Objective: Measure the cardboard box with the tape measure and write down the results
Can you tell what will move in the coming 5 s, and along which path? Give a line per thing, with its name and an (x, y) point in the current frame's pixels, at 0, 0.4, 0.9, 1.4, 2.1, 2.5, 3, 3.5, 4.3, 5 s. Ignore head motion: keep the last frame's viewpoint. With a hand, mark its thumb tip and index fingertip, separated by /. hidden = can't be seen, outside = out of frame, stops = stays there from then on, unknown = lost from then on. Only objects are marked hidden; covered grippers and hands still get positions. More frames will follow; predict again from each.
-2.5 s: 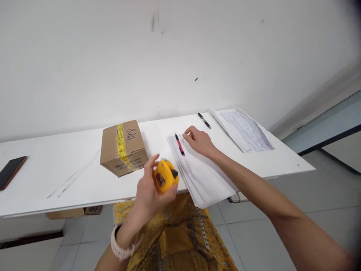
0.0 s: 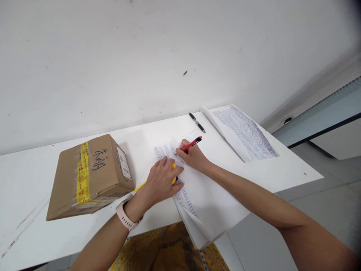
yellow tape measure: (174, 172) (174, 172) (175, 173) (175, 173) (175, 173) (174, 173) (174, 173) (174, 173) (173, 173) (161, 208)
red pen: (190, 145) (190, 145) (191, 144) (190, 144) (191, 143) (190, 144) (190, 143) (191, 143) (181, 151) (173, 159)
left hand: (182, 183)/(182, 171) (181, 183)/(181, 171) (182, 183)/(182, 171) (181, 182)/(182, 171) (181, 183)/(181, 171) (182, 183)/(182, 171) (181, 183)/(182, 172) (182, 183)/(182, 172) (181, 183)/(181, 171) (173, 220)/(163, 198)

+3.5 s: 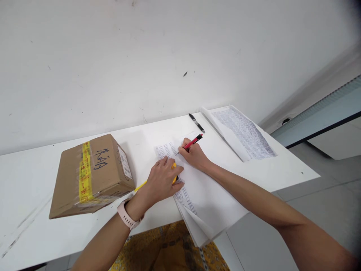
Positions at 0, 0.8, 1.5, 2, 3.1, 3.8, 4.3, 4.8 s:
yellow tape measure: (174, 172) (174, 173) (162, 206) outside outside outside outside outside
red pen: (191, 143) (179, 162) (168, 179) stops
left hand: (182, 182)/(182, 171) (181, 182)/(181, 170) (174, 218)/(164, 196) outside/(117, 263) outside/(93, 266) outside/(44, 257) outside outside

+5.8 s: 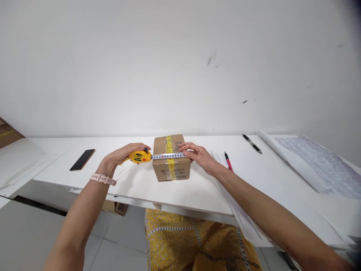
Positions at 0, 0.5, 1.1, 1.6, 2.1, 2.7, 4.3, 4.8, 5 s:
yellow tape measure: (140, 157) (141, 157) (150, 211) (148, 190) (152, 193) (179, 201) (180, 200) (198, 208) (207, 212)
cardboard box with yellow tape: (171, 157) (171, 157) (171, 157) (171, 157) (181, 163) (183, 162) (181, 158) (172, 149) (172, 149)
left hand: (147, 147)/(151, 150) (148, 148)/(151, 148) (156, 210)/(165, 197) (146, 182)/(148, 179) (150, 182)/(154, 175) (179, 188)/(181, 184) (182, 194)/(181, 187) unknown
right hand: (183, 152)/(180, 153) (183, 152)/(179, 153) (186, 159)/(188, 165) (189, 165)/(188, 146) (192, 143)/(193, 144) (197, 143)/(184, 134) (195, 140)/(183, 135) (186, 152)/(181, 138) (208, 154)/(199, 164)

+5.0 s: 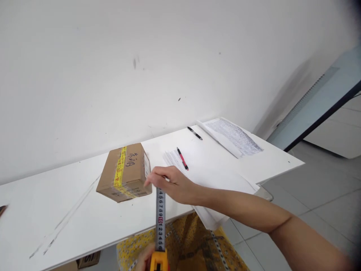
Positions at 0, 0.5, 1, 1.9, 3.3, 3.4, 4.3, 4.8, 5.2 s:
yellow tape measure: (159, 262) (214, 205) (202, 184) (196, 185) stops
red pen: (183, 159) (183, 159) (183, 159) (186, 141) (195, 150) stops
right hand: (149, 176)/(146, 190) (243, 191)/(218, 172) (190, 151)/(182, 151) (183, 148)/(185, 146) (183, 156)/(189, 157) stops

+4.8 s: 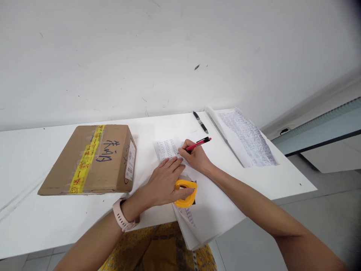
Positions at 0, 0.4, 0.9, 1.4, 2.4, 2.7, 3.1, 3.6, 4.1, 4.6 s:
yellow tape measure: (184, 193) (184, 193) (184, 193) (184, 193) (184, 193) (184, 193) (184, 193) (186, 193) (170, 214) outside
red pen: (196, 145) (195, 145) (196, 145) (195, 144) (195, 144) (195, 144) (202, 143) (178, 163) stops
left hand: (195, 191)/(187, 169) (194, 190)/(187, 169) (193, 191)/(186, 168) (194, 191)/(186, 168) (194, 191)/(186, 168) (194, 191)/(186, 168) (193, 191)/(186, 168) (196, 212)/(189, 179) (177, 225)/(168, 199) outside/(94, 246)
right hand: (180, 150)/(186, 153) (179, 151)/(186, 153) (180, 150)/(186, 152) (180, 151)/(187, 152) (181, 149)/(187, 151) (181, 150)/(187, 152) (184, 143)/(188, 147) (194, 143)/(179, 137) (183, 155)/(172, 158) (84, 243)/(114, 227)

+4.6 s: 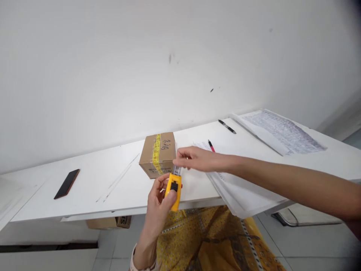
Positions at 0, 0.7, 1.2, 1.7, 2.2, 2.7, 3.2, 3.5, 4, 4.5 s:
yellow tape measure: (173, 192) (153, 184) (151, 190) (150, 187) (120, 173) (121, 157) (125, 158) (129, 159) stops
left hand: (174, 189)/(171, 177) (147, 168)/(160, 176) (145, 171)/(154, 173) (146, 169)/(152, 178) (123, 162)/(127, 153) (125, 147)/(130, 146) (129, 148)/(134, 148) (132, 149)/(137, 150) stops
right hand: (172, 162)/(181, 164) (154, 136)/(159, 137) (156, 136)/(157, 138) (157, 137)/(158, 138) (168, 130)/(172, 131) (170, 154)/(178, 158) (169, 156)/(166, 155) (170, 157)/(168, 156) (170, 157)/(174, 159) (170, 157)/(174, 159)

